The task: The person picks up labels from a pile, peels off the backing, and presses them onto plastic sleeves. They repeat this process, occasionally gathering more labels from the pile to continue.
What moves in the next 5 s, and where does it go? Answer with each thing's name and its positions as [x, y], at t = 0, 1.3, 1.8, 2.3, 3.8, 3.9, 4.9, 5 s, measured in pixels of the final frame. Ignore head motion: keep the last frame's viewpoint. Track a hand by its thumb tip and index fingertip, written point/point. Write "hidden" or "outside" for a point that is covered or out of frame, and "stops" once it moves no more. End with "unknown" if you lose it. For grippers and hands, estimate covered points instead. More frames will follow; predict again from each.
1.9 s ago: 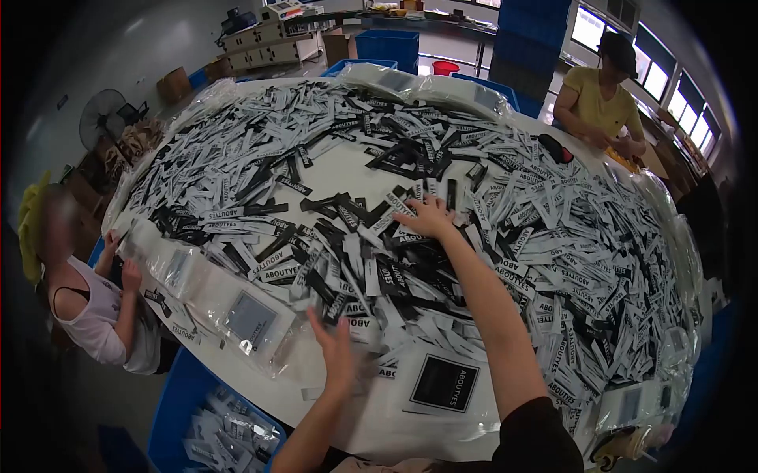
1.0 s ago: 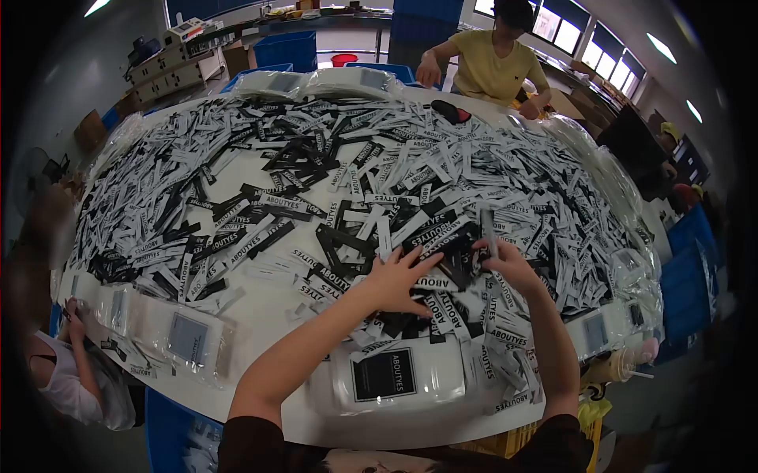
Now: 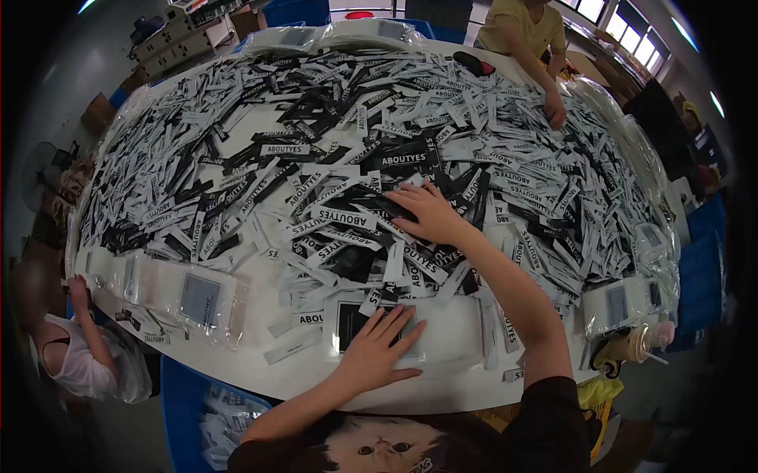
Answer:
bunch of black and white labels: [379, 225] [396, 221] stops
clear plastic sleeve with black print: [397, 330] [362, 343] [397, 367] [360, 373] [381, 398] [386, 402] [251, 430] [251, 430]
black and white label pair: hidden [500, 381] [448, 372] [401, 394] [400, 387] [400, 400] hidden hidden
left hand: [418, 369]/[424, 323] [364, 353]/[364, 333] [401, 395]/[414, 362] [384, 388]/[380, 382] [377, 377]/[378, 373] [384, 388]/[384, 382] [235, 426]/[226, 413] [262, 418]/[254, 403]
right hand: [397, 224]/[389, 195] [487, 369]/[486, 372] [428, 369]/[430, 373] [389, 398]/[391, 364] [432, 374]/[429, 359] [424, 392]/[417, 387] [462, 261]/[475, 242] [466, 265]/[475, 247]

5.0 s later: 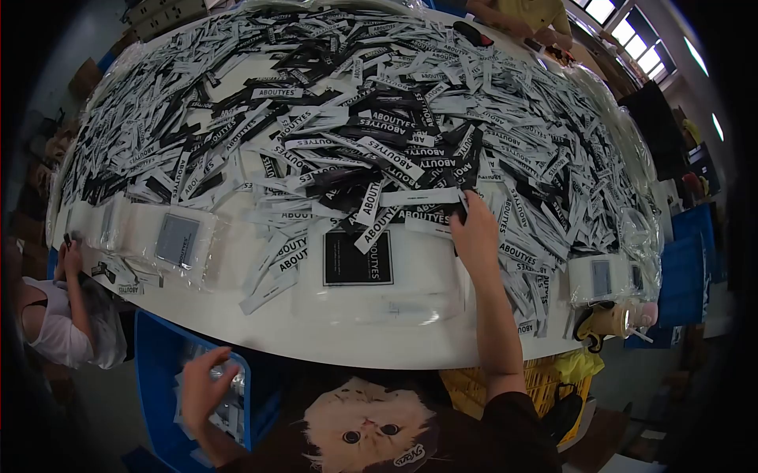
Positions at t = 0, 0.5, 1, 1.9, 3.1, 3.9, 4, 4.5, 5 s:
clear plastic sleeve with black print: [387, 259] [377, 259] [340, 294] [336, 323] [367, 343] [367, 372] [364, 360] [298, 355] [211, 389]
black and white label pair: [461, 208] [488, 314] [463, 363] [380, 352] [429, 324] [381, 368] [378, 355] [298, 348] hidden
left hand: [235, 371]/[228, 353] [393, 298]/[388, 268] [332, 331]/[328, 313] [371, 338]/[370, 322] [410, 363]/[390, 297] [374, 353]/[370, 348] [368, 346]/[361, 341] [274, 329]/[287, 336] [289, 336]/[288, 323]
right hand: [456, 211]/[466, 194] [484, 299]/[489, 288] [449, 349]/[447, 354] [374, 339]/[372, 304] [420, 324]/[402, 299] [389, 354]/[381, 353] [394, 350]/[383, 348] [386, 299]/[389, 284] [427, 239]/[430, 224]

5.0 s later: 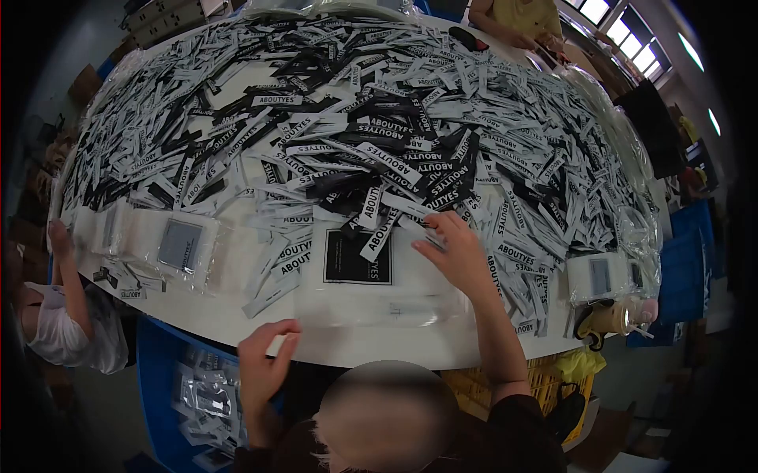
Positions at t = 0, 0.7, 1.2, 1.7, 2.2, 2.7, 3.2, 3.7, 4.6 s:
clear plastic sleeve with black print: [388, 258] [377, 259] [381, 295] [397, 310] [359, 319] [374, 302] [387, 330] [383, 338] [377, 343]
black and white label pair: hidden [488, 193] [471, 343] [460, 318] [397, 342] [442, 339] [467, 328] [457, 319] [391, 339]
left hand: [292, 337]/[291, 324] [378, 271]/[376, 261] [391, 321]/[397, 291] [421, 350]/[433, 323] [390, 342]/[386, 328] [379, 345]/[375, 332] [420, 353]/[410, 292] [417, 355]/[406, 293] [374, 322]/[375, 318]
right hand: [426, 241]/[429, 226] [475, 187]/[476, 190] [464, 328]/[465, 326] [453, 316]/[450, 323] [393, 345]/[391, 306] [425, 327]/[426, 312] [456, 326]/[455, 313] [467, 311]/[445, 307] [430, 322]/[424, 309]

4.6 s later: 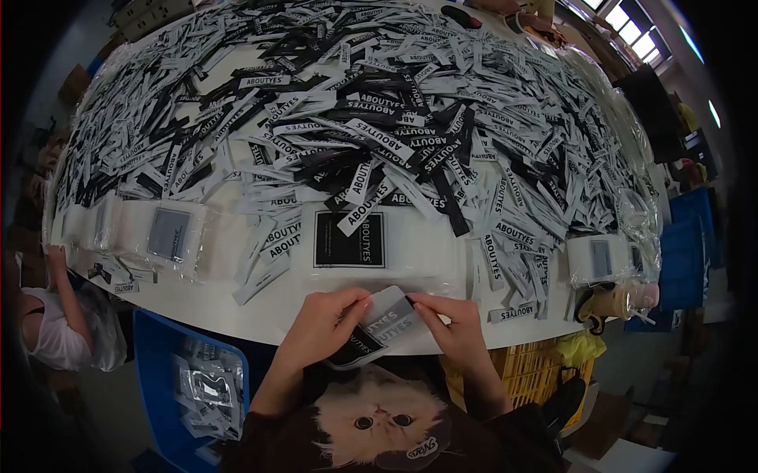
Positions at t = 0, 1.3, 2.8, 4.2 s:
clear plastic sleeve with black print: [370, 328] [215, 381] stops
clear plastic sleeve with black print: [380, 240] [380, 240] [328, 251] [355, 292]
black and white label pair: hidden [404, 183] [485, 316] [409, 316]
left hand: [366, 305]/[368, 302] [228, 342]/[215, 324] [318, 278]/[319, 269] [367, 324]/[361, 314]
right hand: [425, 305]/[419, 291] [415, 202]/[413, 179] [489, 301]/[493, 296] [395, 321]/[399, 287]

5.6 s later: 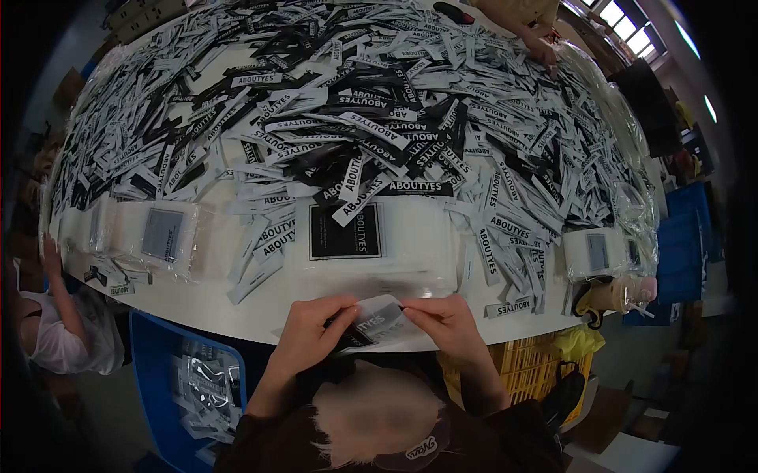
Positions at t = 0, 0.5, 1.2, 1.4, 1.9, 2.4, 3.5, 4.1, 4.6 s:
clear plastic sleeve with black print: [365, 325] [368, 324] [208, 378] stops
clear plastic sleeve with black print: [377, 232] [377, 232] [377, 232] [377, 232] [373, 229] [327, 236] [346, 294] [377, 314] [378, 323]
black and white label pair: hidden hidden [344, 204] [346, 194] [440, 315] [422, 339] [394, 321] [455, 312] [440, 306]
left hand: [354, 311]/[357, 302] [362, 318]/[356, 314] [177, 364]/[162, 351] [252, 327]/[247, 310] [378, 266]/[378, 245] [310, 265]/[309, 249] [366, 323]/[360, 308] [400, 338]/[394, 273] [408, 350]/[404, 280]
right hand: [409, 313]/[405, 301] [391, 319]/[386, 316] [359, 210]/[335, 184] [357, 194]/[340, 178] [430, 295]/[437, 303] [403, 325]/[404, 324] [380, 326]/[377, 289] [432, 308]/[427, 295] [433, 302]/[420, 290]

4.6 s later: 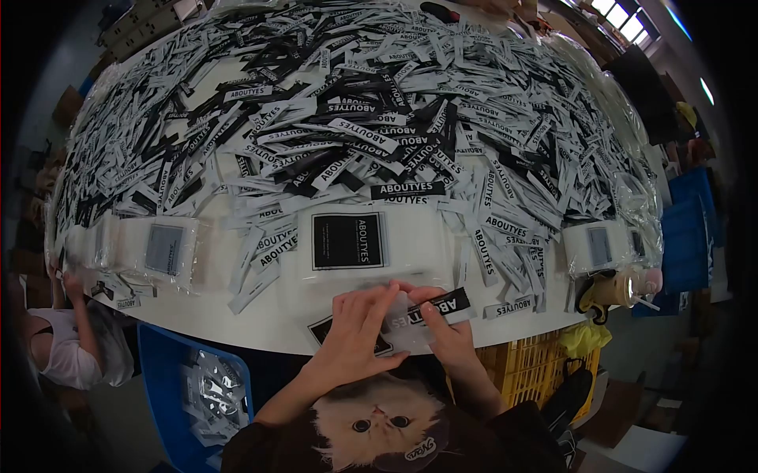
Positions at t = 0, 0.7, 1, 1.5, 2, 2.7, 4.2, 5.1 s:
clear plastic sleeve with black print: [370, 329] [368, 355] [368, 353] [355, 333] [213, 383] stops
clear plastic sleeve with black print: [379, 241] [379, 241] [379, 241] [379, 241] [379, 241] [372, 250] [331, 309] [357, 316]
black and white label pair: [431, 310] [384, 348] [379, 348] [363, 330] hidden hidden hidden hidden
black and white label pair: [409, 190] [409, 190] [409, 190] [409, 190] [400, 195] [469, 319] [375, 342] [463, 314]
left hand: [402, 354]/[393, 285] [364, 333]/[368, 325] [368, 345]/[367, 333] [353, 320]/[355, 317] [192, 367]/[181, 357] [382, 291]/[378, 262] [370, 332]/[366, 314] [389, 338]/[369, 275]
right hand: [424, 306]/[410, 295] [409, 348]/[404, 352] [381, 340]/[381, 340] [370, 326]/[365, 322] [394, 205]/[391, 183] [456, 302]/[456, 294] [373, 333]/[361, 298] [471, 301]/[459, 291]

